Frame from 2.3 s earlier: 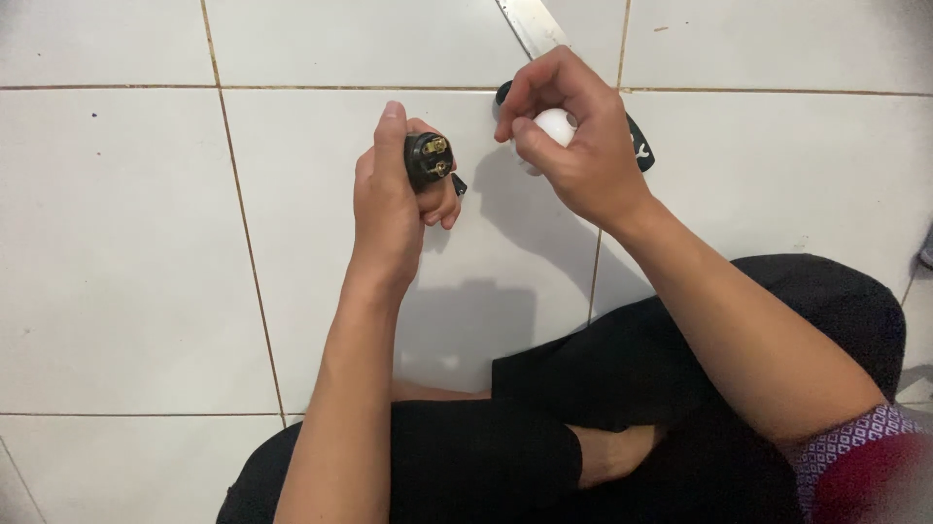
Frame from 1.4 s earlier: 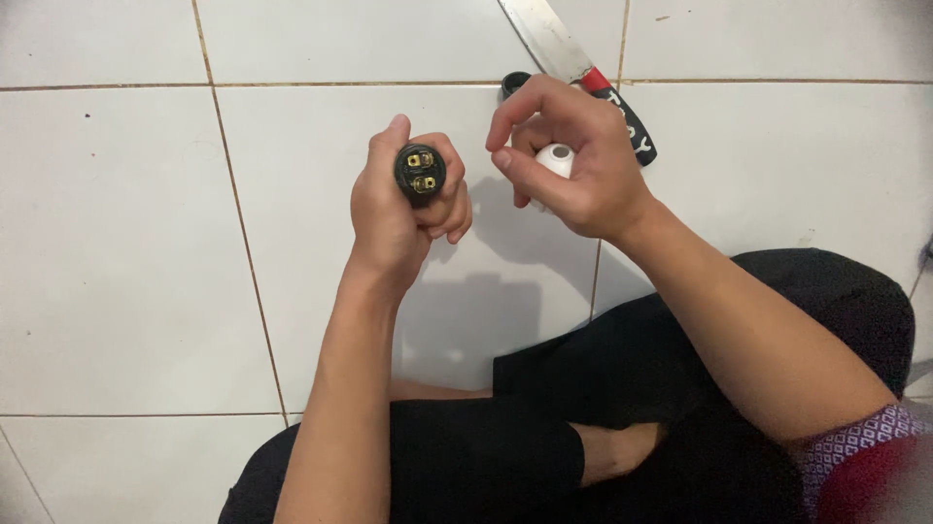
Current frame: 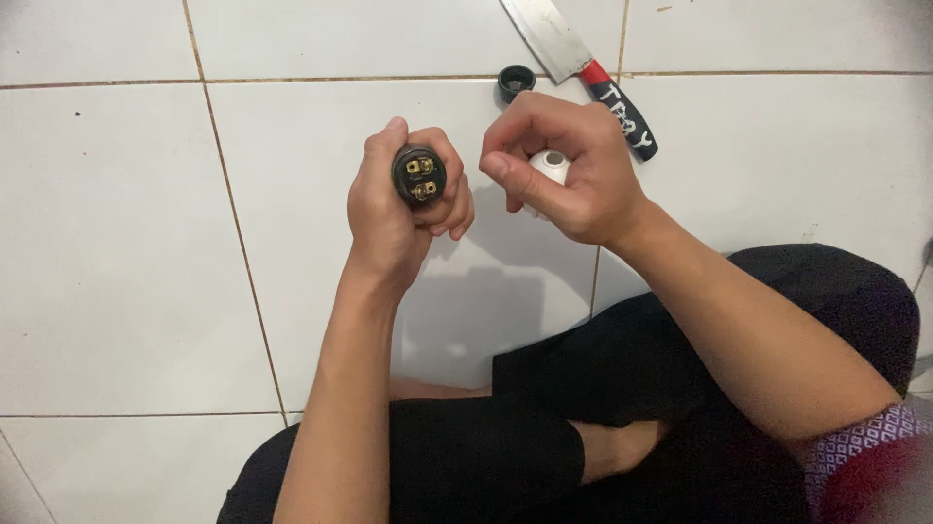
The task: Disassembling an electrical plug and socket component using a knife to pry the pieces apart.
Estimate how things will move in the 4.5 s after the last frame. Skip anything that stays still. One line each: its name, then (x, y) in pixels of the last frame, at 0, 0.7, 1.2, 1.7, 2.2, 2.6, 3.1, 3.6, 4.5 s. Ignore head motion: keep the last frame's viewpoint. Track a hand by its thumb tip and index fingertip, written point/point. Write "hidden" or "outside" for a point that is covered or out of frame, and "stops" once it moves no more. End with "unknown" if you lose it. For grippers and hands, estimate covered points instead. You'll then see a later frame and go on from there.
black lamp socket with brass terminals: (418, 176) (450, 185) (453, 181) (450, 186) (444, 181) (434, 105) (435, 106) (367, 77) (290, 56)
white round plug housing: (548, 169) (522, 203) (521, 201) (526, 201) (533, 195) (520, 184) (508, 174) stops
kitchen knife with black and red handle: (573, 58) (573, 58) (573, 58) (573, 58) (573, 58) (573, 58) (532, 42) (514, 46) (477, 102)
left hand: (397, 119)/(437, 197) (394, 137)/(460, 182) (397, 130)/(465, 184) (410, 127)/(475, 193) (413, 129)/(471, 193) (463, 131)/(407, 78) (462, 139)/(423, 86) (374, 103)/(348, 35) (314, 90)/(258, 28)
right hand: (493, 162)/(500, 167) (475, 220)/(493, 200) (473, 214)/(503, 201) (457, 226)/(507, 208) (468, 210)/(512, 198) (503, 186)/(498, 161) (542, 59)/(559, 12) (538, 36)/(552, 23) (512, 111)/(500, 92)

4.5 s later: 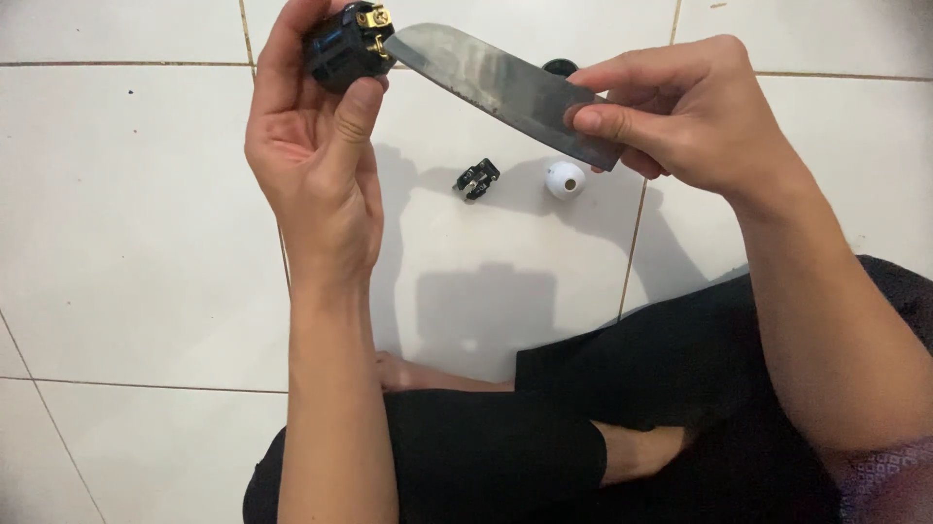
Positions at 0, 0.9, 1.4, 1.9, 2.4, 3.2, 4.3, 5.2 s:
black lamp socket with brass terminals: (350, 47) (376, 67) (372, 71) (374, 79) (379, 93) (388, 147) (353, 81) (374, 97)
kitchen knife with black and red handle: (561, 116) (576, 78) (577, 93) (577, 138) (571, 135) (614, 104) (589, 135) (570, 128)
left hand: (373, 85)/(318, 14) (378, 85)/(368, 36) (375, 98)/(361, 53) (408, 103)/(369, 27) (407, 111)/(379, 53) (374, 117)/(409, 107) (395, 113)/(339, 42) (412, 130)/(373, 72)
right hand: (580, 116)/(568, 93) (579, 84)/(586, 80) (569, 98)/(582, 86) (566, 138)/(552, 142) (560, 151)/(558, 152) (584, 94)/(603, 101) (565, 145)/(560, 137) (563, 145)/(565, 141)

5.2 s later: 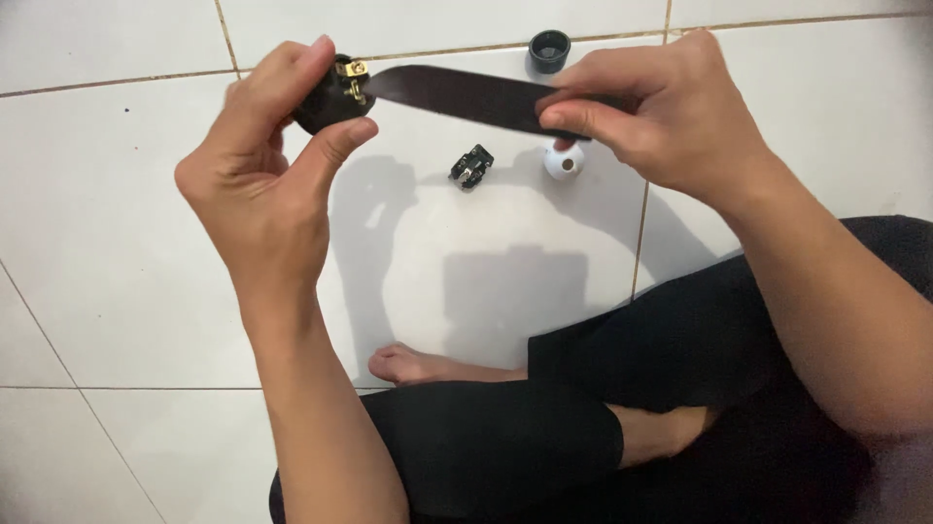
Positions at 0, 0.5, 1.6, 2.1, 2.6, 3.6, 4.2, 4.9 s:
black lamp socket with brass terminals: (334, 93) (356, 108) (368, 81) (373, 85) (372, 86) (391, 83) (402, 88) (404, 97)
kitchen knife with black and red handle: (534, 108) (537, 68) (542, 93) (536, 100) (536, 105) (534, 101) (533, 104) (529, 108)
left hand: (380, 123)/(327, 66) (333, 87)/(368, 73) (370, 124)/(303, 26) (372, 114)/(319, 30) (392, 95)/(323, 35) (389, 102)/(329, 42) (409, 105)/(347, 41) (444, 122)/(389, 101)
right hand: (547, 124)/(550, 119) (550, 82)/(566, 73) (549, 91)/(561, 91) (541, 101)/(555, 96) (540, 105)/(552, 101) (537, 101)/(552, 99) (536, 105)/(551, 102) (534, 110)/(550, 103)

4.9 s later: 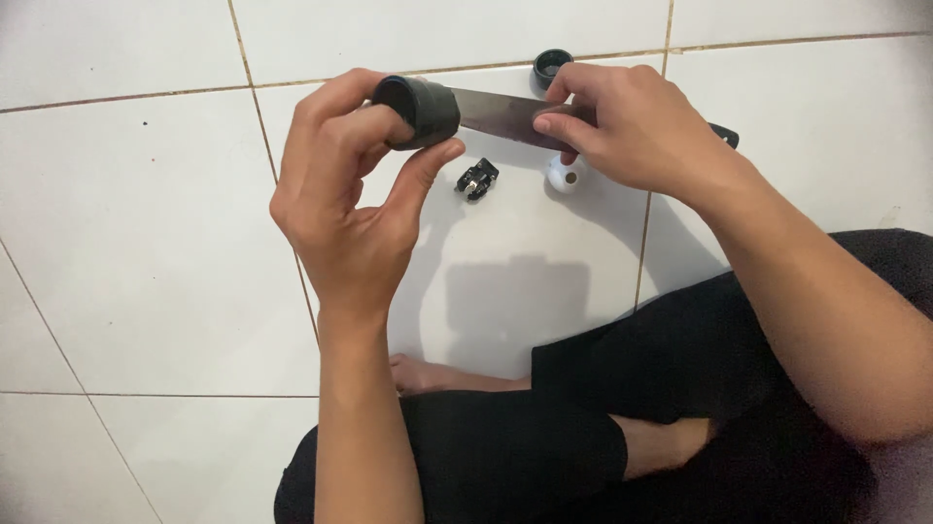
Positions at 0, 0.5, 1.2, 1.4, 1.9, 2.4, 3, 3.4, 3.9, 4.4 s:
black lamp socket with brass terminals: (417, 112) (341, 97) (312, 85) (314, 86) (311, 85) (325, 87) (327, 114) (331, 153) (320, 165) (323, 95)
kitchen knife with black and red handle: (535, 122) (551, 93) (542, 121) (542, 123) (539, 127) (545, 134) (539, 97) (527, 123) (523, 124) (526, 137)
left hand: (454, 136)/(403, 116) (379, 131)/(363, 106) (335, 120)/(339, 100) (347, 125)/(330, 84) (348, 125)/(324, 77) (369, 126)/(346, 107) (347, 106)/(343, 91) (267, 98)/(332, 149) (265, 90)/(354, 161) (374, 113)/(321, 75)
right hand: (540, 124)/(555, 117) (558, 99)/(566, 98) (552, 128)/(557, 122) (548, 132)/(554, 125) (543, 135)/(552, 132) (552, 138)/(556, 144) (549, 100)/(567, 93) (526, 122)/(556, 115) (548, 117)/(545, 125) (527, 151)/(525, 135)

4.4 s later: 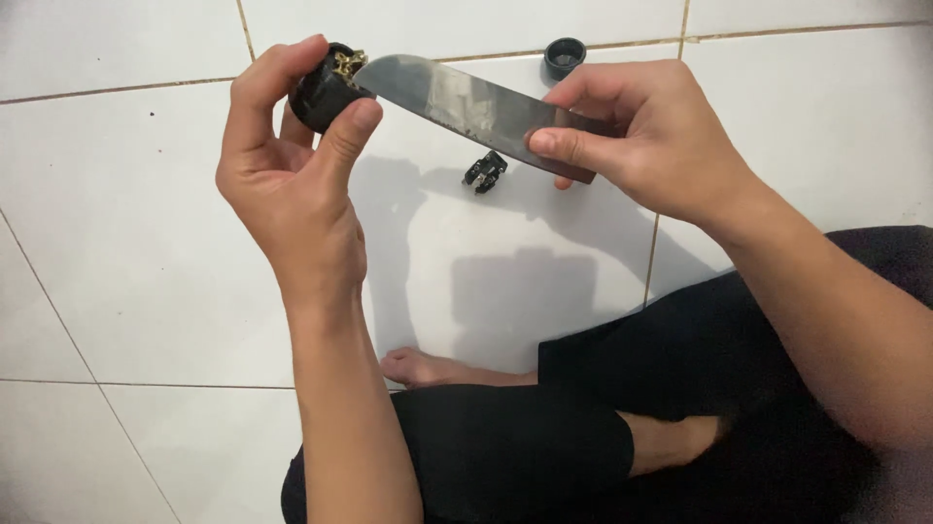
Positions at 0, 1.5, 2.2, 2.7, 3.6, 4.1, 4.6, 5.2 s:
black lamp socket with brass terminals: (328, 87) (335, 77) (331, 85) (358, 106) (336, 86) (332, 89) (341, 101) (322, 108)
kitchen knife with black and red handle: (535, 131) (549, 100) (539, 133) (534, 109) (534, 134) (537, 134) (540, 131) (588, 32)
left hand: (380, 106)/(326, 66) (324, 79)/(315, 38) (389, 100)/(327, 68) (357, 92)/(346, 51) (377, 116)/(317, 69) (384, 117)/(324, 77) (386, 96)/(357, 43) (279, 85)/(331, 78)
right hand: (536, 145)/(534, 128) (547, 116)/(552, 98) (542, 143)/(541, 116) (545, 129)/(551, 107) (536, 150)/(531, 123) (540, 145)/(536, 120) (542, 153)/(537, 128) (602, 59)/(603, 35)

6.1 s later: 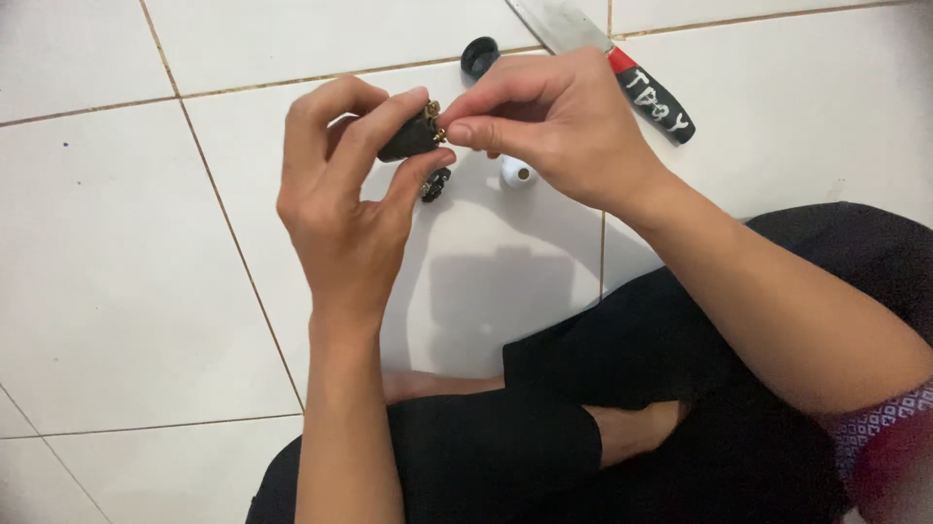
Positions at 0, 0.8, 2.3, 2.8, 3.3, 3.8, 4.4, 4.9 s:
black lamp socket with brass terminals: (410, 134) (427, 140) (431, 148) (418, 169) (422, 164) (424, 152) (450, 156) (452, 150)
left hand: (458, 153)/(418, 101) (467, 157)/(442, 98) (471, 149)/(421, 121) (468, 169)/(420, 162) (455, 148)/(443, 153) (467, 148)/(414, 141) (476, 155)/(453, 142) (484, 155)/(433, 125)
right hand: (458, 132)/(451, 120) (468, 146)/(461, 134) (472, 162)/(467, 144) (468, 190)/(471, 167) (478, 179)/(474, 159) (479, 163)/(474, 146) (495, 167)/(488, 152) (495, 160)/(485, 138)

